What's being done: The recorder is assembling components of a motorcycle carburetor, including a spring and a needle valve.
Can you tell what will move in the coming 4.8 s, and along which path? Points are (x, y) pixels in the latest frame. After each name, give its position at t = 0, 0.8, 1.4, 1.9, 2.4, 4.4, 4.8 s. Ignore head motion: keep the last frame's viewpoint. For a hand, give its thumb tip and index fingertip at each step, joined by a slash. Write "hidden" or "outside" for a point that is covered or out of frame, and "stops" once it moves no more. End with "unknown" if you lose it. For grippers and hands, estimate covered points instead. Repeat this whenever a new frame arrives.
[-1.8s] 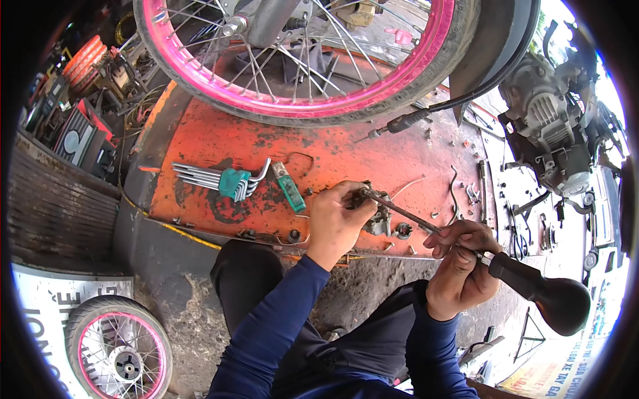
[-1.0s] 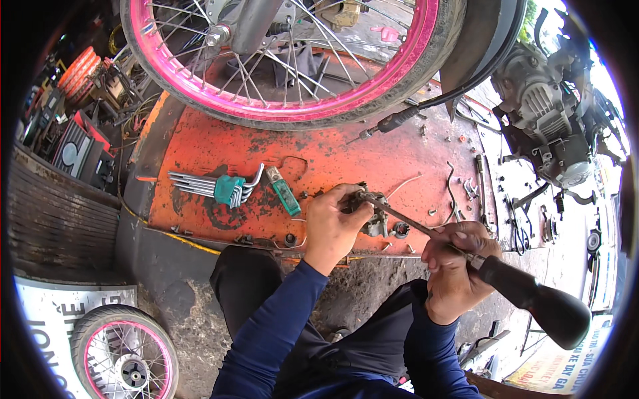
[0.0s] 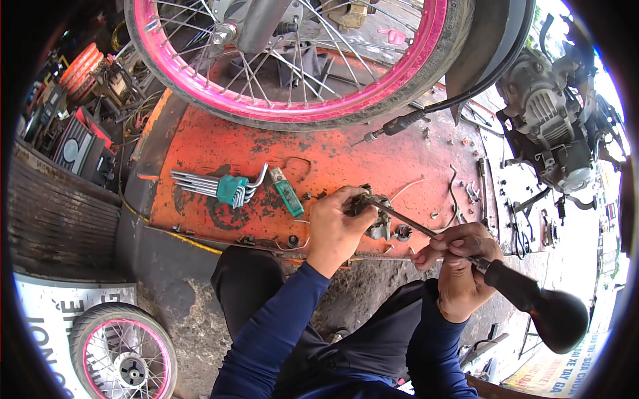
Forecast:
long black-handled screwdriver: (477, 262) (477, 266) (477, 265) (483, 262) (480, 265) (484, 276) (517, 284)
right hand: (444, 258)/(456, 243) (443, 248)/(461, 237) (442, 248)/(461, 244) (475, 261)/(469, 246) (473, 264)/(468, 250) (470, 264)/(478, 261) (528, 277)/(526, 267)

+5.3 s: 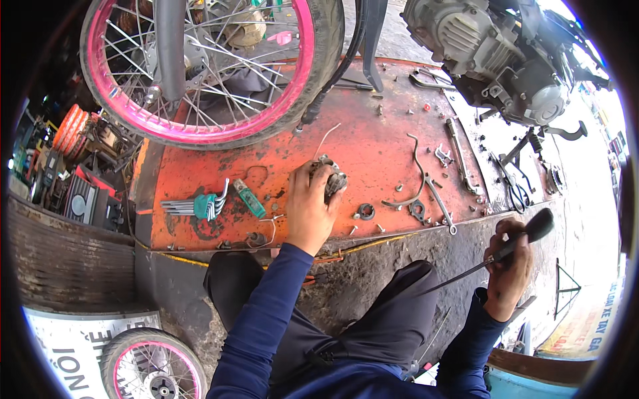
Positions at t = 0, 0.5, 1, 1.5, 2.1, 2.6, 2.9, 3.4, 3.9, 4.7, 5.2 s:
long black-handled screwdriver: (485, 263) (480, 242) (404, 244) (408, 244) (408, 246) (392, 274) (414, 245) (419, 233) (420, 233) stops
left hand: (339, 190)/(329, 169) (334, 180)/(321, 162) (320, 175)/(312, 156) (322, 177)/(318, 158) (320, 178)/(319, 160) (328, 164)/(329, 158) (330, 165)/(332, 159) (329, 164)/(332, 159) (328, 163)/(331, 159) (326, 162)/(328, 159) (330, 162)/(333, 158)
right hand: (530, 232)/(512, 220) (510, 251)/(516, 231) (438, 288)/(460, 273) (442, 288)/(464, 274) (442, 292)/(466, 279) (431, 294)/(457, 281) (450, 290)/(479, 276) (459, 274)/(481, 265) (461, 271)/(482, 262) (463, 269)/(481, 259) (469, 262)/(482, 251)

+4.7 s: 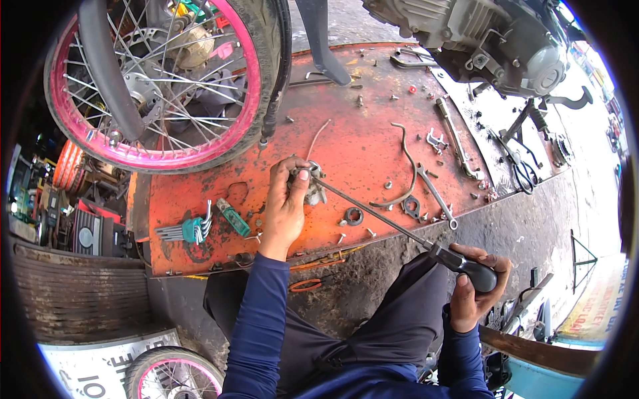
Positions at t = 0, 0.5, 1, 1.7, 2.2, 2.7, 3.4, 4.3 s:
long black-handled screwdriver: (411, 235) (414, 232) (418, 231) (396, 250) (403, 256) (401, 260) (405, 260) (395, 261)
left hand: (302, 170)/(305, 165) (306, 170)/(310, 165) (315, 174)/(321, 172) (294, 159)/(308, 158) (311, 170)/(317, 167) (314, 174)/(318, 170) (319, 179)/(319, 174) (338, 176)/(319, 173)
right hand: (462, 276)/(484, 260) (469, 266)/(485, 250) (462, 268)/(476, 246) (443, 298)/(445, 265) (441, 305)/(446, 272) (437, 308)/(436, 275) (442, 303)/(441, 276) (435, 310)/(435, 289)

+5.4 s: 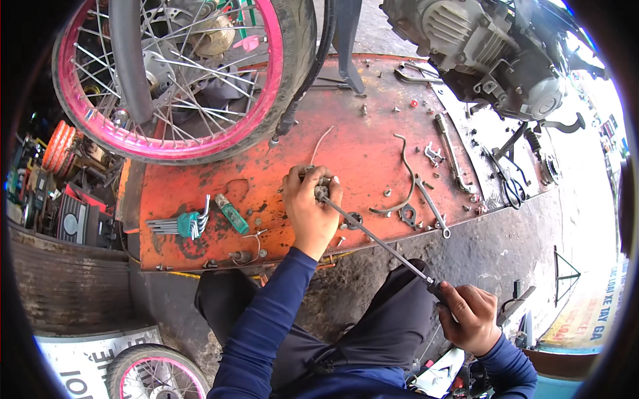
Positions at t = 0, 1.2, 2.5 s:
metal carburetor body: (319, 190) (332, 183) (252, 212)
long black-handled screwdriver: (397, 256) (413, 255) (348, 152)
left hand: (330, 181)/(326, 174) (341, 180)/(339, 172) (169, 207)/(245, 181)
right hand: (445, 305)/(446, 281) (451, 299)/(447, 278) (335, 191)/(341, 166)

